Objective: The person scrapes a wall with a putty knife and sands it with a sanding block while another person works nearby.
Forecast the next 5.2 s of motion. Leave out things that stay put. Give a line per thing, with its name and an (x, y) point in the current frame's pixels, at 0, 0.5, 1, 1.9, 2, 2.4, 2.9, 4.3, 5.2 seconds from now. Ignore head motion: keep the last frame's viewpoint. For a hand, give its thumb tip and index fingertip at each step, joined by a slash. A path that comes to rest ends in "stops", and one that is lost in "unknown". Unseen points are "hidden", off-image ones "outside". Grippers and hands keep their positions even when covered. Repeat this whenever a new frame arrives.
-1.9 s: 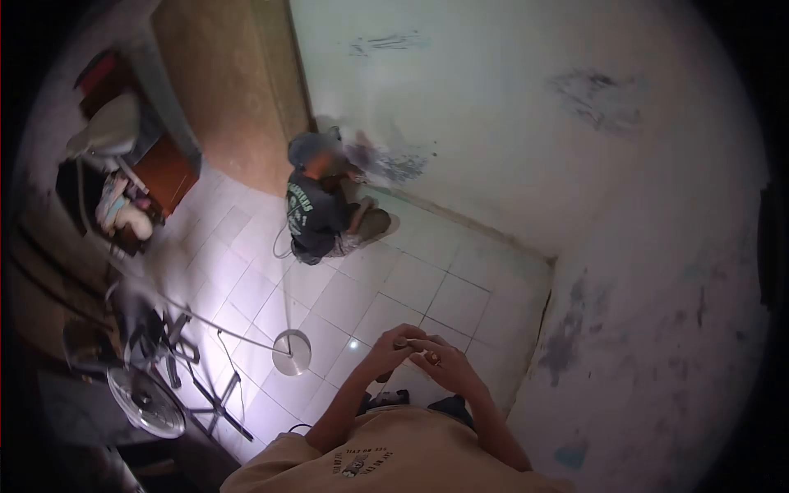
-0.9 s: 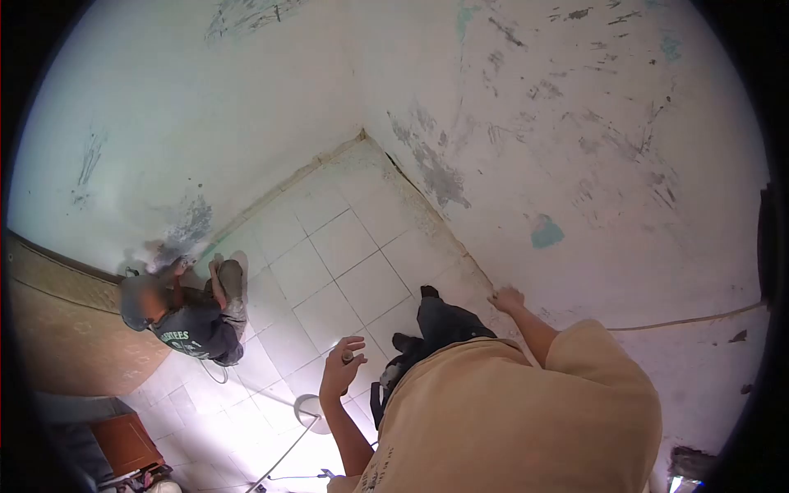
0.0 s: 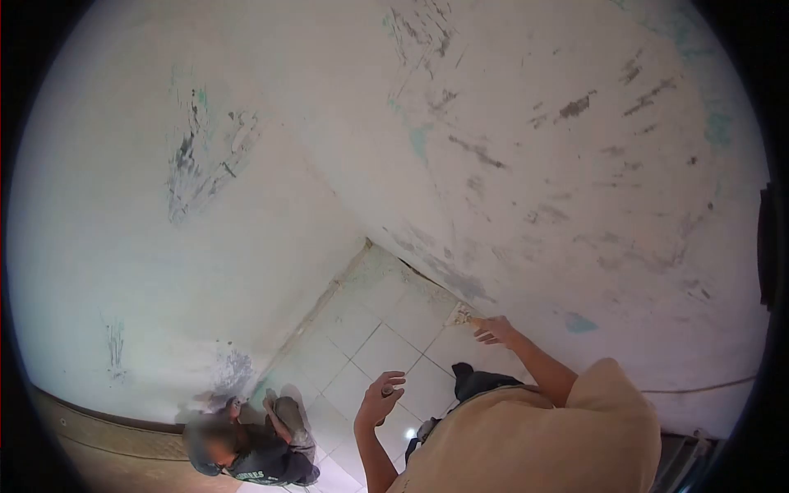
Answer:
putty knife with wooden handle: (466, 318) (446, 230) (407, 70) (375, 38) (410, 38) (363, 27) (381, 17) (378, 23) (363, 27)
brown sanding block: (387, 392) (400, 340) (337, 278) (319, 274) (318, 277) (315, 276) (320, 268) (316, 270) (314, 274)
left hand: (404, 393)/(402, 376) (412, 343)/(415, 328) (348, 284)/(355, 270) (330, 279)/(338, 266) (331, 281)/(338, 268) (328, 278)/(335, 266) (332, 272)/(341, 259) (328, 273)/(336, 261) (326, 278)/(334, 265)
right hand: (476, 321)/(478, 328) (440, 195)/(437, 198) (511, 45)/(431, 82) (447, 10)/(394, 47) (506, 25)/(413, 50) (430, 0)/(377, 38) outside/(368, 29) outside/(365, 31) (388, 12)/(357, 44)

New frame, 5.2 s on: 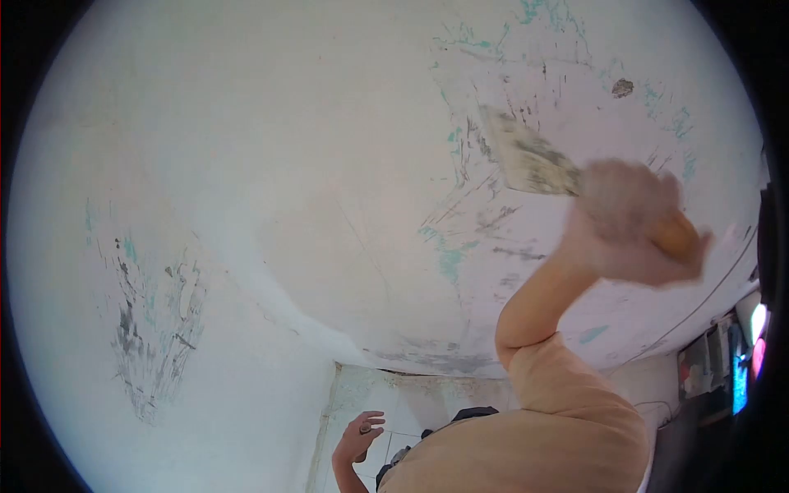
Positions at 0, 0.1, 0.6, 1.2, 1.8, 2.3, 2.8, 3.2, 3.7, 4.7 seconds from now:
putty knife with wooden handle: (571, 179) (566, 170) (562, 157) (537, 138) (505, 140) (520, 140) (598, 167) (512, 133) (601, 182) (484, 171)
right hand: (698, 225)/(634, 223) (694, 219)/(634, 217) (705, 204)/(641, 204) (689, 175)/(620, 176) (659, 161)/(586, 175) (684, 211)/(626, 200) (698, 228)/(654, 227) (686, 189)/(616, 194) (723, 268)/(665, 254) (631, 183)/(569, 199)

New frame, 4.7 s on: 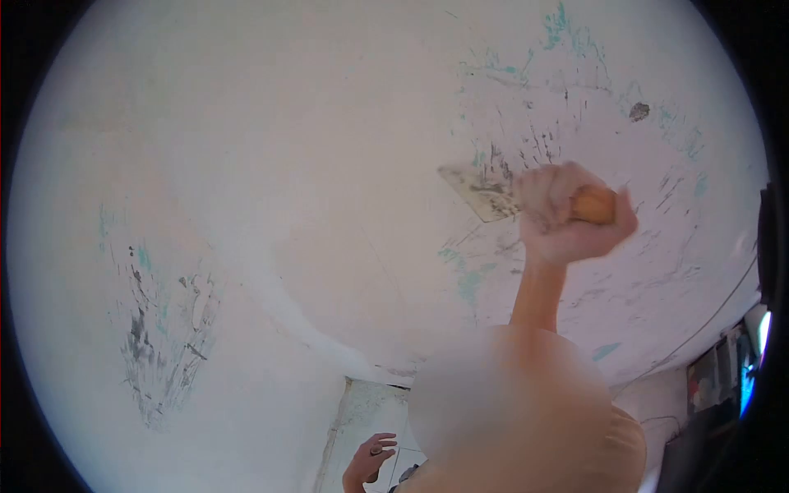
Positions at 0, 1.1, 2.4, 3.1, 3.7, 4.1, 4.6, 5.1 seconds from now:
putty knife with wooden handle: (510, 200) (621, 225) (620, 220) (610, 218) (531, 203) (593, 231) (585, 216) (501, 196)
right hand: (648, 211)/(591, 228) (733, 299)/(682, 299) (729, 290)/(682, 287) (722, 282)/(673, 281) (669, 226)/(597, 232) (725, 294)/(660, 287) (710, 296)/(655, 279) (628, 200)/(556, 218)

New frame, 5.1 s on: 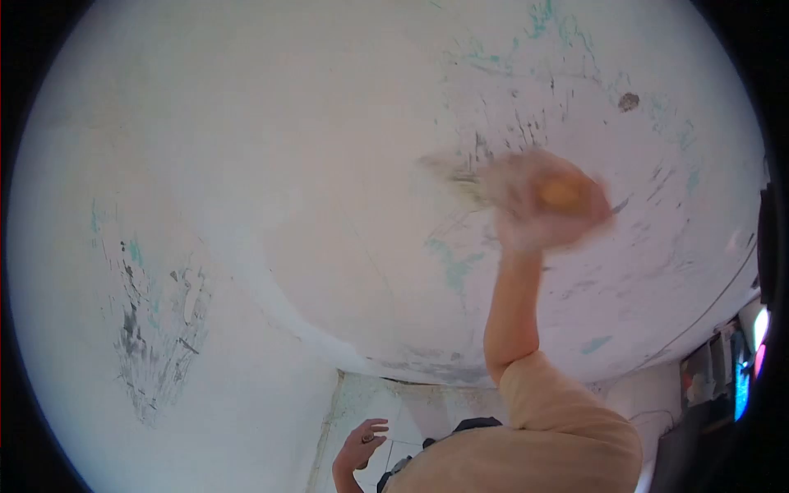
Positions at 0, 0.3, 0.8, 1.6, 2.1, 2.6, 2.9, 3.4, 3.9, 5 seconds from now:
putty knife with wooden handle: (481, 182) (520, 187) (532, 203) (564, 200) (521, 192) (511, 225) (497, 341) (481, 407) outside (700, 236)
brown sanding block: (366, 441) (363, 446) (380, 435) (381, 433) (401, 427) (402, 433) (411, 439) (457, 467) outside (511, 459)
left hand: (384, 437)/(385, 420) (381, 445)/(380, 429) (398, 430)/(399, 415) (400, 428)/(403, 413) (421, 420)/(425, 406) (420, 415)/(422, 409) (428, 430)/(427, 423) (468, 450)/(442, 448) unknown
right hand: (613, 186)/(538, 205) (663, 217)/(588, 214) (670, 258)/(601, 252) (676, 242)/(607, 230) (670, 215)/(589, 215) (655, 219)/(582, 241) (443, 298)/(464, 320) (449, 421)/(457, 424) outside (727, 224)/(708, 257)

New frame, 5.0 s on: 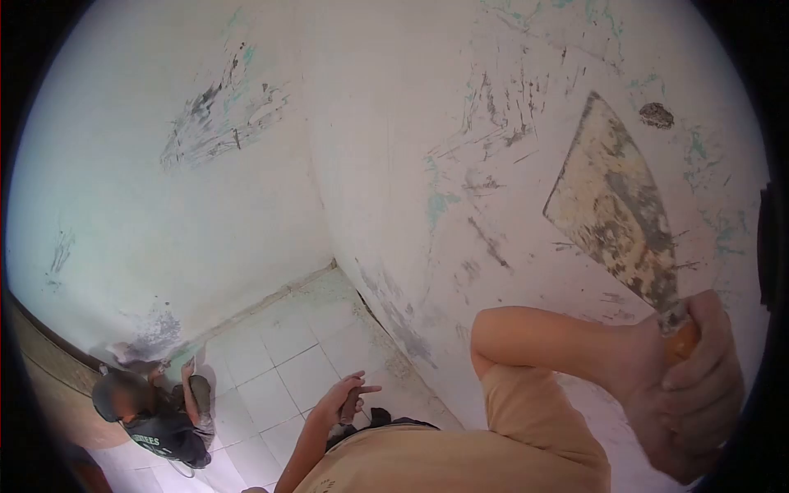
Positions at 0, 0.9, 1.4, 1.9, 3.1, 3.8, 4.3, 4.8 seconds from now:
putty knife with wooden handle: (647, 274) (521, 127) hidden hidden (437, 377) (423, 342) hidden hidden
brown sanding block: (349, 405) (339, 408) (331, 411) (335, 421) (353, 426) (340, 393) (334, 392) (331, 387)
left hand: (360, 382)/(364, 375) (350, 385)/(356, 380) (341, 389)/(342, 378) (336, 397)/(337, 387) (351, 404)/(341, 395) (335, 371)/(334, 366) (346, 363)/(355, 355) (352, 364)/(361, 362)
right hand: (706, 298)/(645, 326) (590, 132)/(568, 183) (338, 352)/(356, 348) (384, 389)/(392, 386) (411, 374)/(412, 370) (396, 302)/(411, 315) unknown

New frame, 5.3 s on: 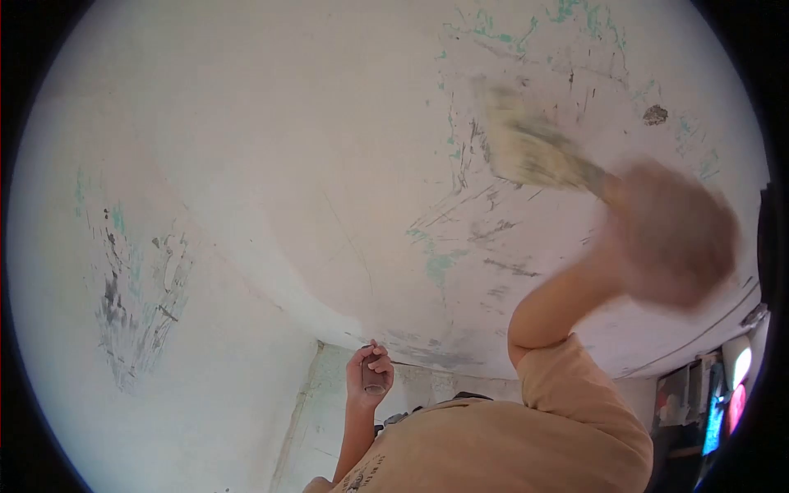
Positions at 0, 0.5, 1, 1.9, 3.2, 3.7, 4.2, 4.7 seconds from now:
putty knife with wooden handle: (577, 169) (533, 159) (544, 167) (580, 211) (514, 223) (543, 202) (362, 323) hidden
brown sanding block: (372, 376) (361, 381) (352, 383) (362, 384) (363, 389) (369, 389) (352, 386) (306, 422)
left hand: (370, 347)/(374, 341) (359, 356)/(362, 350) (348, 361)/(349, 356) (356, 359)/(358, 354) (357, 365)/(358, 361) (365, 366)/(365, 362) (344, 363)/(343, 363) (290, 421)/(293, 422)
right hand: (701, 188)/(662, 239) (687, 211)/(651, 240) (684, 236)/(644, 251) (682, 284)/(647, 285) (637, 250)/(608, 271) (690, 227)/(658, 254) (390, 304)/(423, 315) (382, 340)/(378, 336)

